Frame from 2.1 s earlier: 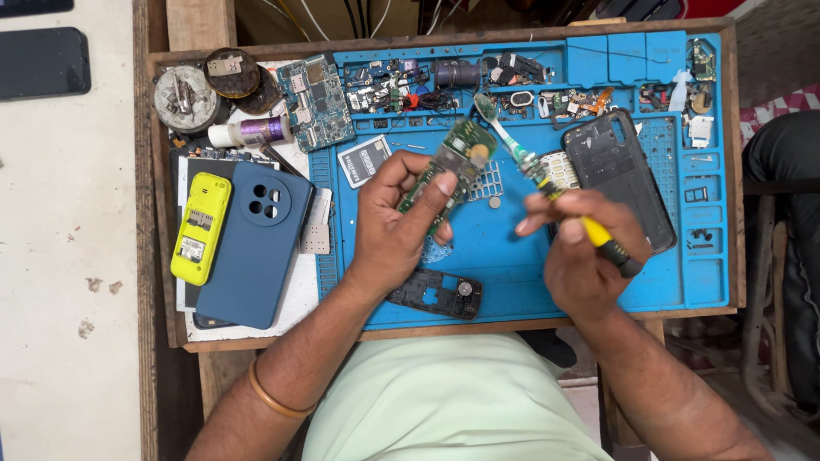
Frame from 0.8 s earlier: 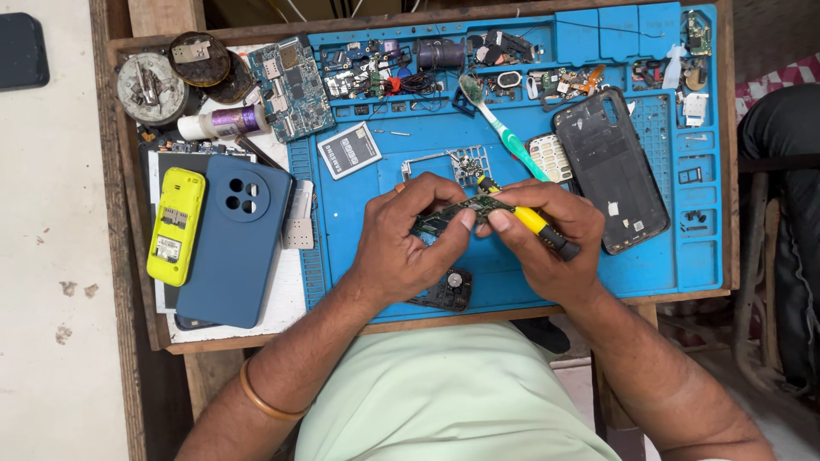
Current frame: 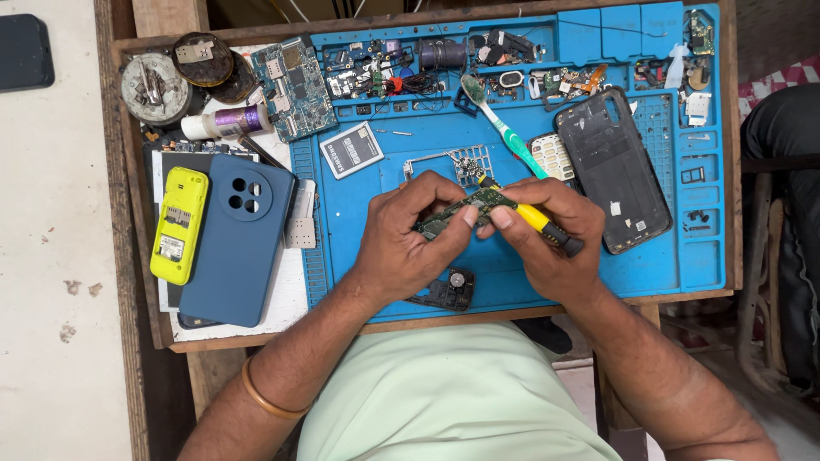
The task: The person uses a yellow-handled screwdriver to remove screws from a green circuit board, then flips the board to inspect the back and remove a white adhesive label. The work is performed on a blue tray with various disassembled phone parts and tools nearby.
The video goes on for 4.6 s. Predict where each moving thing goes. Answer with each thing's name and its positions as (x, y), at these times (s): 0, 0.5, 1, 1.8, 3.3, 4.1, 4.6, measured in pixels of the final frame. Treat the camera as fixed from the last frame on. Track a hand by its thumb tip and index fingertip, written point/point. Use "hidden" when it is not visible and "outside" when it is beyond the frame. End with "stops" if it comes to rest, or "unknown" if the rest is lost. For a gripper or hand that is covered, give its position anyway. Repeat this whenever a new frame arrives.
green phone circuit board with attached screen: (459, 211) (456, 207) (391, 195) (365, 207) (436, 184) (426, 183) (426, 187)
yellow and black screwdriver: (523, 210) (517, 214) (489, 203) (462, 236) (512, 218) (502, 222) (500, 226)
left hand: (471, 211)/(461, 207) (468, 209)/(459, 207) (383, 187)/(387, 177) (370, 213)/(364, 188) (452, 198)/(457, 153) (438, 194)/(448, 160) (436, 199)/(446, 169)
right hand: (503, 214)/(502, 201) (495, 216)/(499, 204) (460, 240)/(477, 175) (457, 253)/(444, 226) (498, 216)/(495, 188) (486, 219)/(483, 194) (483, 225)/(480, 200)

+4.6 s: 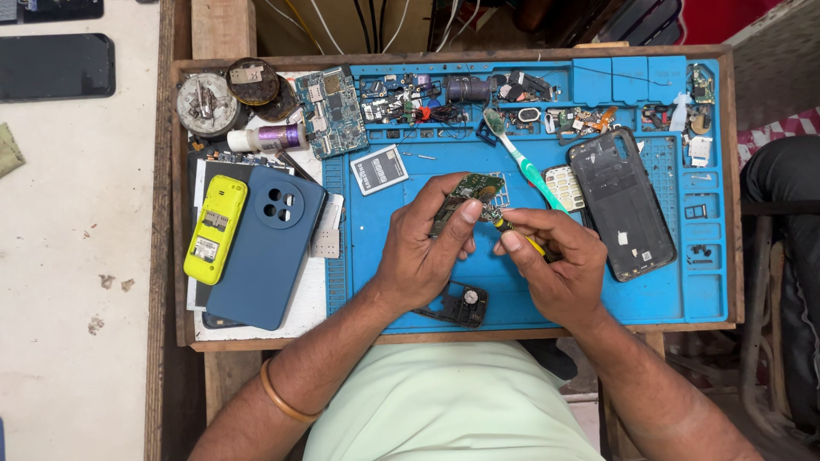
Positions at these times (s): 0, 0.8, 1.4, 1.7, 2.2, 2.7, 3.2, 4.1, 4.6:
green phone circuit board with attached screen: (464, 200) (463, 204) (459, 206) (458, 204) (433, 187) (426, 190) (412, 179) (478, 220) (501, 254)
yellow and black screwdriver: (525, 239) (525, 244) (505, 241) (512, 247) (517, 228) (517, 225) (523, 223) (526, 229) (527, 238)
left hand: (474, 210)/(481, 186) (474, 213)/(481, 189) (471, 214)/(479, 194) (469, 211)/(476, 189) (435, 191)/(446, 168) (411, 173)/(439, 178) (375, 163)/(425, 149) (499, 241)/(488, 177) (507, 256)/(494, 192)
right hand: (510, 238)/(508, 216) (509, 241)/(507, 219) (504, 249)/(499, 226) (502, 250)/(501, 226) (526, 235)/(521, 216) (528, 234)/(523, 214) (532, 228)/(534, 196) (519, 238)/(512, 219) (533, 225)/(524, 236)

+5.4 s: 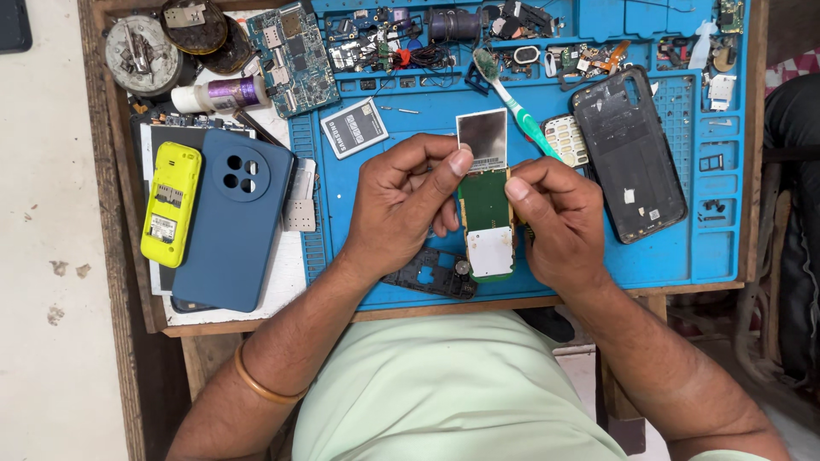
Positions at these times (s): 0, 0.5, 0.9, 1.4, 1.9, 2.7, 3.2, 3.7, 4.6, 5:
green phone circuit board with attached screen: (487, 209) (465, 185) (457, 170) (463, 162) (466, 158) (460, 161) (460, 165) (468, 162) (460, 163) (463, 149)
left hand: (459, 164)/(471, 159) (426, 137)/(440, 142) (414, 131)/(431, 127) (443, 160)/(436, 110) (453, 182)/(439, 103) (440, 168)/(439, 107) (437, 153)/(442, 110) (451, 177)/(447, 115) (436, 153)/(442, 119) (427, 146)/(443, 116)
right hand: (518, 187)/(508, 194) (506, 197)/(495, 208) (502, 202)/(493, 213) (501, 201)/(494, 208) (503, 198)/(495, 205) (493, 204)/(487, 213) (495, 207)/(491, 215) (496, 205)/(490, 214) (492, 210)/(485, 210) (496, 205)/(486, 205)

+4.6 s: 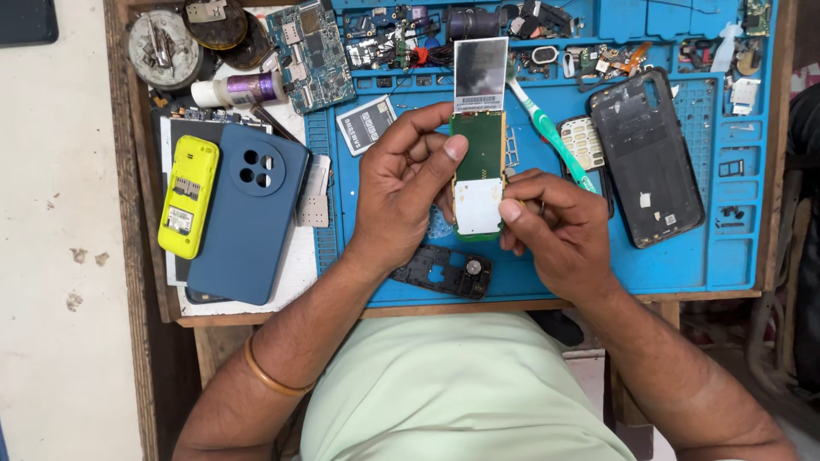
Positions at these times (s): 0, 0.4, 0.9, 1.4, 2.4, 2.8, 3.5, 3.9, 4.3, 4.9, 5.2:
green phone circuit board with attached screen: (478, 155) (481, 140) (470, 140) (461, 137) (471, 139) (466, 135) (464, 136) (461, 134) (477, 141) stops
left hand: (454, 144)/(461, 110) (446, 137)/(462, 106) (450, 139)/(455, 109) (442, 139)/(439, 121) (451, 147)/(448, 129) (447, 144)/(441, 126) (445, 141)/(443, 125) (447, 141)/(441, 126) (463, 154)/(455, 137) (467, 157)/(457, 147) (466, 157)/(455, 145)
right hand: (508, 203)/(501, 203) (513, 199)/(502, 199) (501, 206)/(489, 197) (503, 210)/(492, 200) (502, 206)/(499, 206) (505, 201)/(494, 204) (503, 205)/(495, 207) (498, 203)/(500, 153) (477, 218)/(496, 157) (477, 214)/(495, 161) (486, 209)/(496, 158)

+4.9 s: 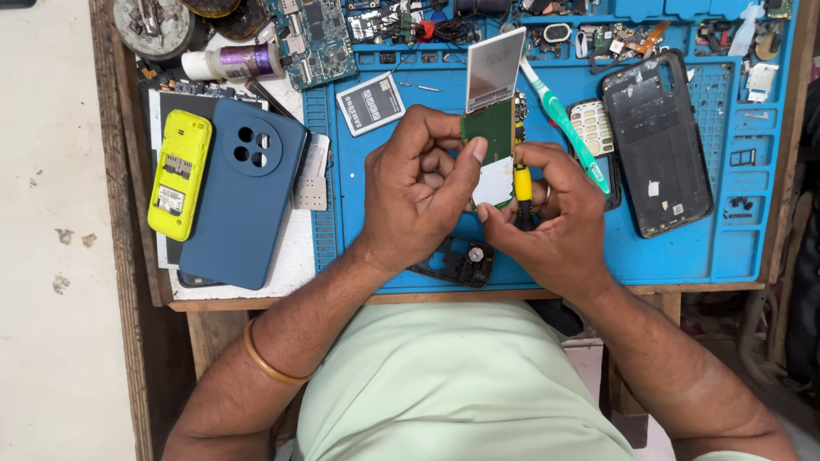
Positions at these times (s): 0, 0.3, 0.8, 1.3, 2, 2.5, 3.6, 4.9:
green phone circuit board with attached screen: (489, 138) (489, 138) (489, 137) (484, 134) (479, 140) (498, 135) (509, 135) (497, 138)
yellow and black screwdriver: (521, 173) (523, 174) (519, 174) (518, 176) (516, 193) (529, 212) hidden hidden
left hand: (477, 150)/(466, 139) (475, 150)/(465, 137) (478, 146)/(467, 133) (473, 138)/(464, 126) (461, 128)/(461, 119) (473, 141)/(480, 100) (499, 177)/(492, 107) (494, 170)/(488, 117)
right hand: (484, 209)/(504, 155) (493, 204)/(505, 151) (485, 211)/(503, 150) (492, 210)/(504, 150) (513, 196)/(497, 170) (521, 187)/(510, 180) (532, 188)/(526, 179) (519, 195)/(514, 186)

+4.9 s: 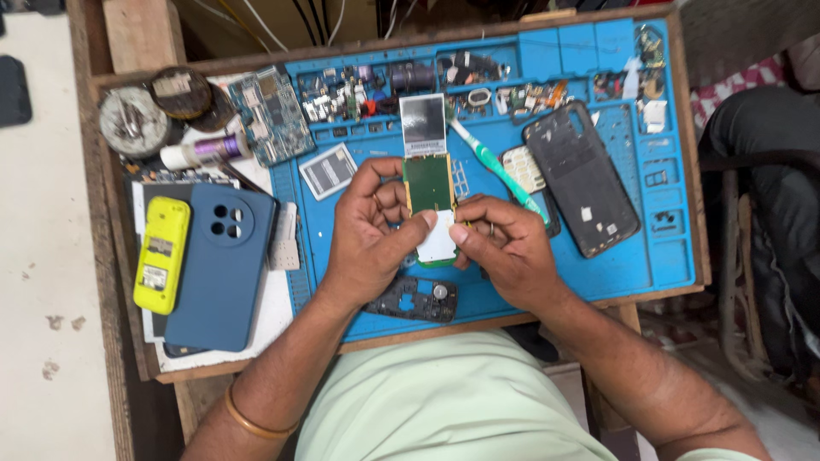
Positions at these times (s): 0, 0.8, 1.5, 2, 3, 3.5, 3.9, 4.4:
green phone circuit board with attached screen: (429, 191) (437, 170) (441, 177) (453, 168) (422, 152) (412, 148) (393, 141) (390, 140)
yellow and black screwdriver: hidden hidden hidden hidden (481, 199) (497, 216) (518, 228) (514, 216)
left hand: (428, 217)/(415, 176) (425, 191)/(419, 148) (417, 181)/(427, 157) (434, 189)/(443, 178) (399, 172)/(412, 164) (389, 168)/(406, 166) (369, 163)/(387, 160) (368, 162)/(386, 160)
right hand: (459, 236)/(454, 228) (466, 219)/(456, 215) (470, 228)/(465, 227) (477, 223)/(469, 223) (485, 216)/(474, 207) (518, 212)/(503, 218) (543, 183)/(539, 226) (533, 188)/(522, 210)

